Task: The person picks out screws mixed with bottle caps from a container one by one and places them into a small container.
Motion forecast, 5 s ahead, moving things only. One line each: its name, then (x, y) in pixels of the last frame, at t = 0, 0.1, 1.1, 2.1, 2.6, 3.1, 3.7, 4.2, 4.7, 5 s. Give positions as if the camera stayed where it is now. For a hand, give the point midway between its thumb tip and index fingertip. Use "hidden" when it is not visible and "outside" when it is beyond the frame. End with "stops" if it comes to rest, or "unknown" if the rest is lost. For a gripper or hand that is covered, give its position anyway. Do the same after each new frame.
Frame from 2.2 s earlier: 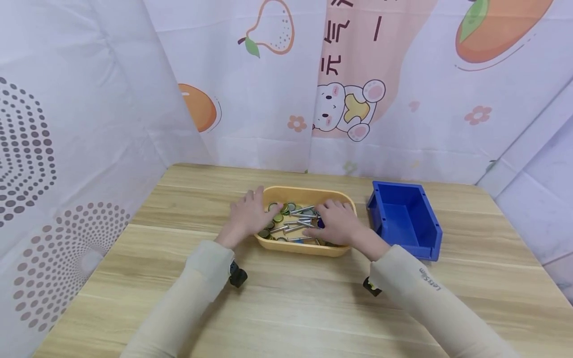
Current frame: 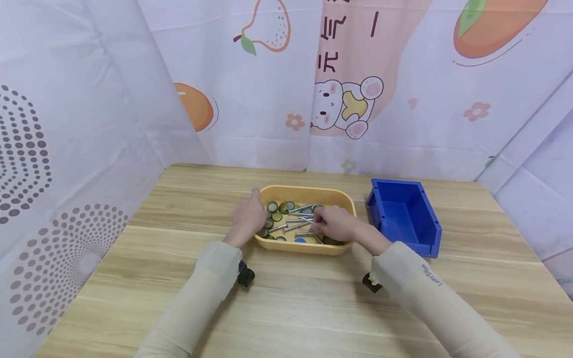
silver screw: (308, 219) (309, 216) (359, 182) (391, 197) (391, 229) stops
right hand: (319, 228) (320, 225) (368, 190) (402, 206) (404, 205) (384, 189) (345, 200) (321, 217) (310, 234) (312, 237)

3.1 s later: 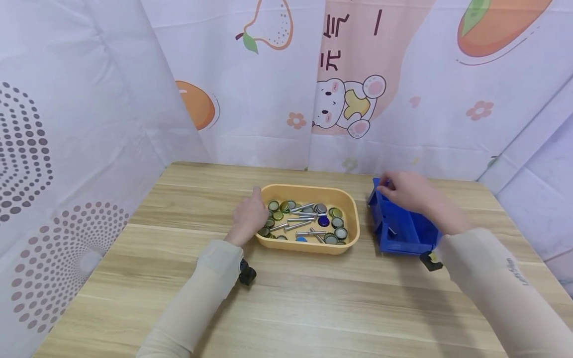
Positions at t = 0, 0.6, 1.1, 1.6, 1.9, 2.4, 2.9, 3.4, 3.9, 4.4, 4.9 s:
silver screw: (308, 234) (308, 234) (308, 234) (308, 234) (308, 234) (306, 233) (306, 230) (307, 213) (317, 201) (341, 188) (371, 181)
right hand: (386, 189) (347, 199) (323, 217) (312, 233) (314, 237) (315, 239) (315, 237) (316, 226) (325, 213) (349, 200) (378, 194)

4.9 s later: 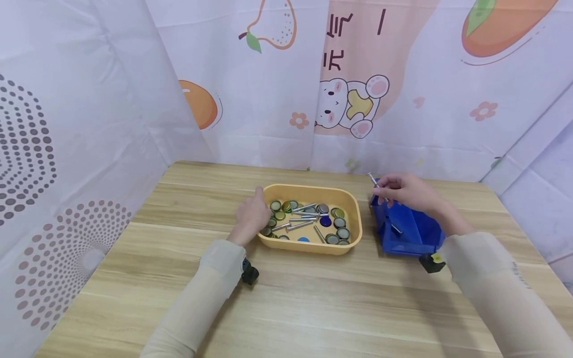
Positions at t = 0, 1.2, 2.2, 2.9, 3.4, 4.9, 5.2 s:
silver screw: (373, 181) (396, 227) stops
right hand: (381, 194) (404, 197) (335, 199) (313, 217) (311, 223) (315, 223) (321, 219)

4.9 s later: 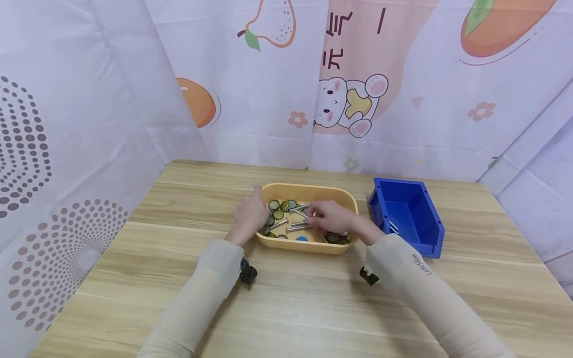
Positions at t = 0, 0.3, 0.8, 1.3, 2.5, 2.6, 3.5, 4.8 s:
silver screw: (303, 214) (309, 210) (327, 193) (355, 184) (399, 222) stops
right hand: (314, 222) (319, 218) (338, 202) (366, 193) (408, 199) (402, 196) (352, 194) (322, 223)

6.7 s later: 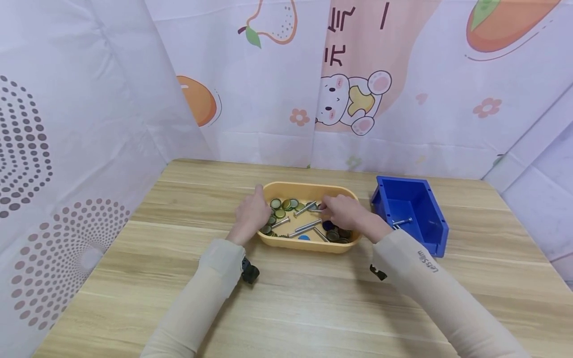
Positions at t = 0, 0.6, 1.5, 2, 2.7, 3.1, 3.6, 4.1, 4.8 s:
silver screw: (315, 210) (319, 208) (331, 200) (358, 180) (396, 185) (394, 198) (399, 204) stops
right hand: (328, 214) (326, 216) (341, 207) (367, 188) (407, 193) (405, 202) (398, 191) (368, 183) (320, 206)

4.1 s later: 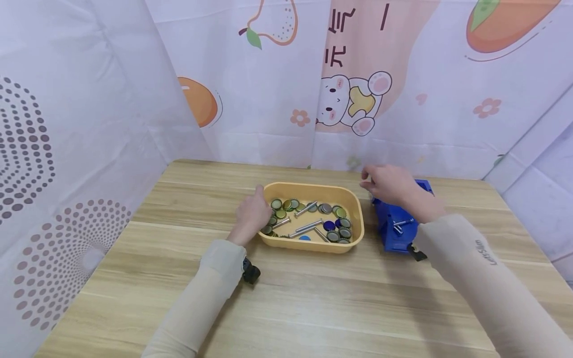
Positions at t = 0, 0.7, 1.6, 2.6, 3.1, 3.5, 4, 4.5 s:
silver screw: (306, 209) (306, 209) (307, 217) (311, 218) (312, 211) (311, 210) (313, 204) (328, 193)
right hand: (368, 183) (320, 206) (315, 224) (320, 226) (320, 219) (318, 220) (325, 214) (339, 200)

